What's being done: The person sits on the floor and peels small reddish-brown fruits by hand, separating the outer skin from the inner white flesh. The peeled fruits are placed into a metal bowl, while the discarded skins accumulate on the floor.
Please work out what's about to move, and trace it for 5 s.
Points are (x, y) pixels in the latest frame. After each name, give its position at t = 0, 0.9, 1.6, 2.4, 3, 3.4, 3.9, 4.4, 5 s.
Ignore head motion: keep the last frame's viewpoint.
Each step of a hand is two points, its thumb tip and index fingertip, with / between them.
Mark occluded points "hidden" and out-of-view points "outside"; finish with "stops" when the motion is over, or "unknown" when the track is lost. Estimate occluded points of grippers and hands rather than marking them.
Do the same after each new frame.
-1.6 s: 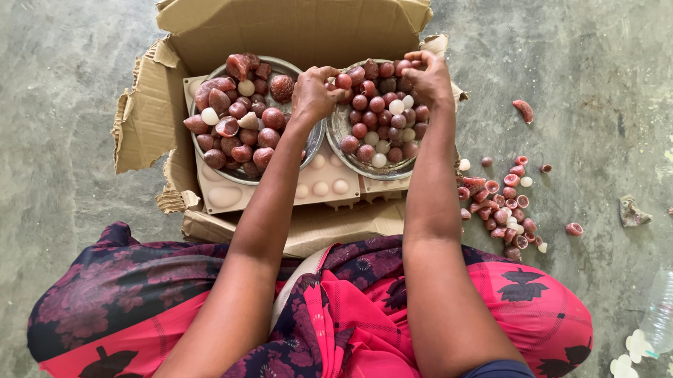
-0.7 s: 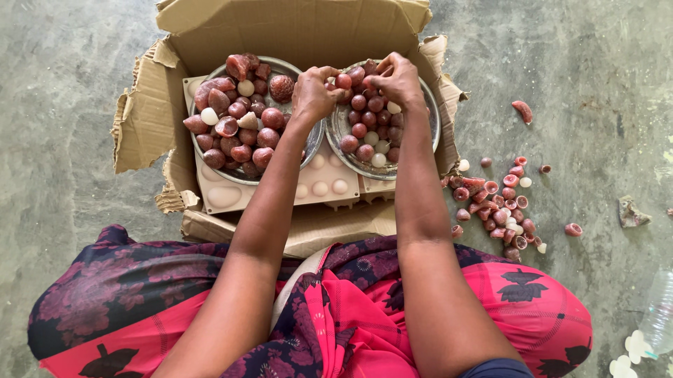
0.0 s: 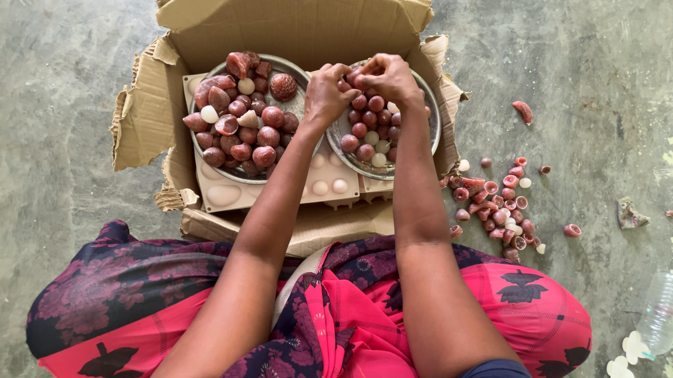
left hand: (357, 93)/(349, 73) (342, 112)/(336, 104) (346, 105)/(341, 97) (339, 107)/(328, 96) (337, 98)/(333, 87) (300, 65)/(301, 65) (273, 63)/(263, 58) (256, 72)/(256, 74) (266, 83)/(259, 80)
right hand: (358, 80)/(361, 72) (365, 73)/(369, 68) (366, 71)/(369, 66) (348, 94)/(352, 86) (347, 110)/(349, 100) (349, 105)/(349, 96) (312, 96)/(301, 68) (308, 92)/(302, 82) (309, 99)/(299, 76)

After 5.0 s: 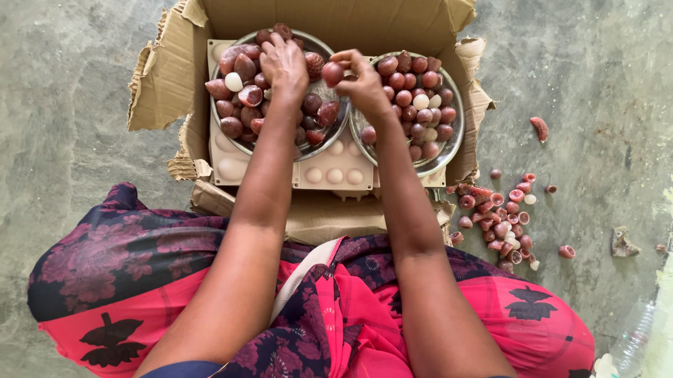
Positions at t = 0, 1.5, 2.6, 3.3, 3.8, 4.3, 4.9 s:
handful of red and white fruits: hidden hidden (263, 48) (281, 137) (295, 125) (324, 101) (364, 24)
round reddish-brown fruit: (332, 73) (418, 87) hidden hidden hidden hidden hidden
left hand: (290, 62)/(284, 58) (295, 65)/(291, 59) (251, 41)/(256, 11) (258, 101)/(294, 89) (285, 104)/(288, 71) (318, 89)/(304, 54) outside
right hand: (338, 87)/(332, 61) (415, 86)/(425, 81) (303, 98)/(297, 92) (308, 103)/(308, 86) (525, 156)/(547, 165) (533, 349)/(515, 332) (500, 277)/(491, 268)

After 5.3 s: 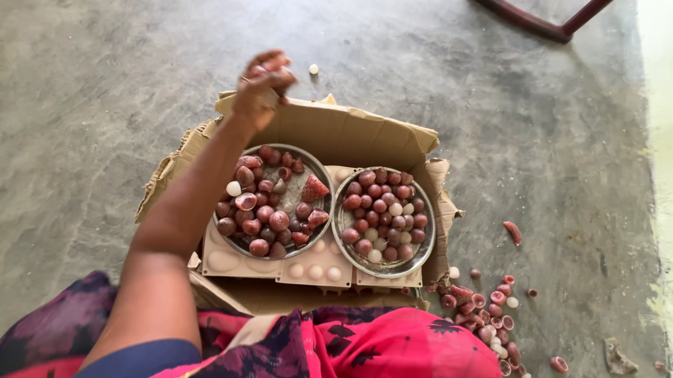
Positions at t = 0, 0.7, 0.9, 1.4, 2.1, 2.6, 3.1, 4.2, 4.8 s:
handful of red and white fruits: (268, 80) (300, 76) (302, 121) (328, 170) (335, 181) hidden hidden (334, 186) (334, 186)
left hand: (280, 79)/(275, 56) (319, 70)/(311, 58) (307, 105)/(299, 86) (332, 151)/(328, 143) (349, 179)/(347, 168) (345, 211)/(349, 204) (349, 205)/(349, 205) (351, 170)/(346, 181) (353, 182)/(344, 184)
right hand: (477, 298)/(470, 295) (479, 300)/(476, 301) (487, 286)/(487, 289) (342, 213)/(341, 193) (349, 190)/(351, 177) (362, 201)/(363, 196) (356, 200)/(363, 180) (360, 203)/(363, 184) (366, 196)/(355, 174)

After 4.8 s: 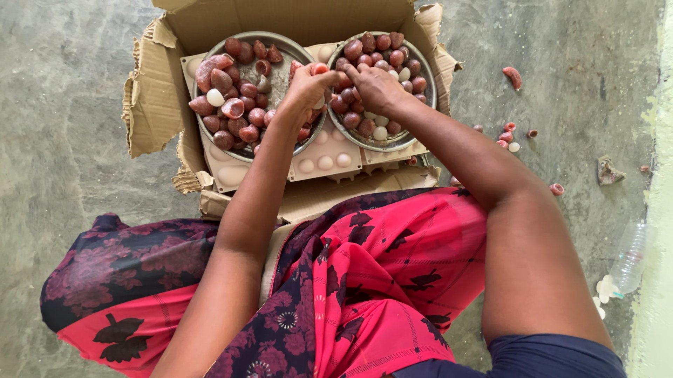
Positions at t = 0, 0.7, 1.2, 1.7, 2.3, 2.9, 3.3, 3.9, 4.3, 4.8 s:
handful of red and white fruits: (319, 84) (317, 97) (315, 93) (315, 89) (313, 79) (313, 93) (303, 74) (286, 79) hidden hidden
left hand: (341, 75)/(330, 79) (327, 79)/(327, 75) (323, 75)/(324, 75) (323, 71)/(327, 73) (329, 59)/(321, 77) (315, 75)/(316, 70) (321, 57)/(312, 61) (290, 53)/(288, 55) (234, 39)/(228, 40) (237, 112)/(232, 93)
right hand: (359, 89)/(343, 61) (361, 73)/(364, 68) (361, 76)/(355, 74) (362, 77)/(356, 65) (332, 71)/(331, 58) (355, 64)/(353, 58) (322, 78)/(314, 62) (370, 49)/(376, 43) (377, 50)/(380, 43) (294, 123)/(278, 106)

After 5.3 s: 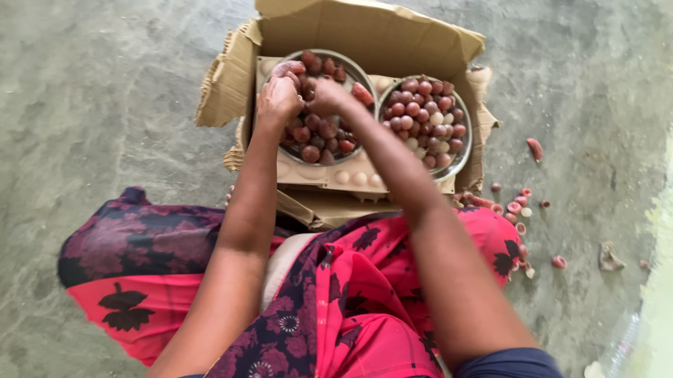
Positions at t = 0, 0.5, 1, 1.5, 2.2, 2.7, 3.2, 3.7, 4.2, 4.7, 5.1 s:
handful of red and white fruits: hidden hidden hidden (276, 80) (285, 74) (285, 68) (266, 62) (273, 63) (289, 69) (271, 59) (270, 61)
left hand: (295, 91)/(299, 72) (307, 77)/(298, 53) (286, 76)/(265, 61) (278, 46)/(276, 52) (267, 38)/(280, 47) (261, 37)/(283, 47) (242, 44)/(257, 28) (243, 47)/(260, 38) (264, 54)/(280, 40) (241, 50)/(257, 30) (239, 51)/(256, 33)
right hand: (304, 108)/(302, 91) (306, 109)/(304, 76) (303, 109)/(308, 82) (307, 103)/(310, 77) (323, 78)/(327, 66) (297, 39)/(295, 26) (317, 96)/(302, 71) (319, 104)/(306, 79) (300, 49)/(296, 31) (328, 95)/(327, 80) (321, 70)/(320, 62)

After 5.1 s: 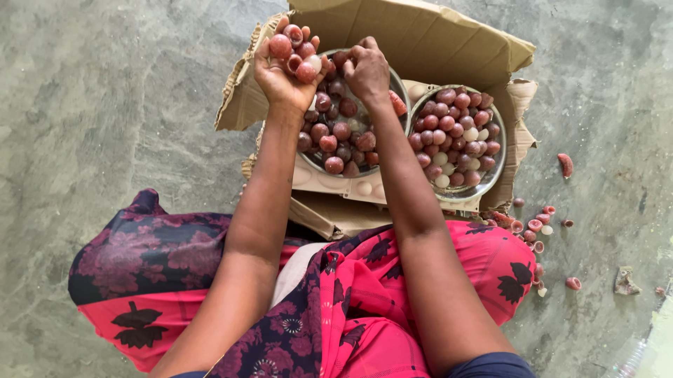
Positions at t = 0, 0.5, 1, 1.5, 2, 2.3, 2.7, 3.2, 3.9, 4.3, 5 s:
handful of red and white fruits: (297, 53) (300, 51) (322, 45) (355, 52) (413, 78) (400, 78) (403, 80) (397, 83) (427, 132) (422, 129) (423, 150)
round reddish-brown fruit: hidden hidden hidden (396, 106) (451, 148) (443, 147) (443, 147) (443, 147) (443, 147) (443, 147) hidden
left hand: (264, 40)/(284, 20) (269, 36)/(288, 18) (291, 28)/(309, 10) (327, 32)/(348, 18) (393, 55)/(414, 48) (381, 55)/(401, 49) (386, 57)/(404, 53) (380, 59)/(398, 55) (440, 89)/(449, 108) (429, 101)/(434, 110) (448, 129)/(443, 140)
right hand: (347, 62)/(347, 53) (335, 80)/(348, 73) (328, 113)/(329, 111) (392, 106)/(402, 99) (447, 152)/(454, 145) (452, 143)/(463, 140) (448, 136)/(461, 134) (453, 130)/(465, 119) (436, 118)/(442, 99) (453, 154)/(460, 151) (445, 143)/(451, 141)

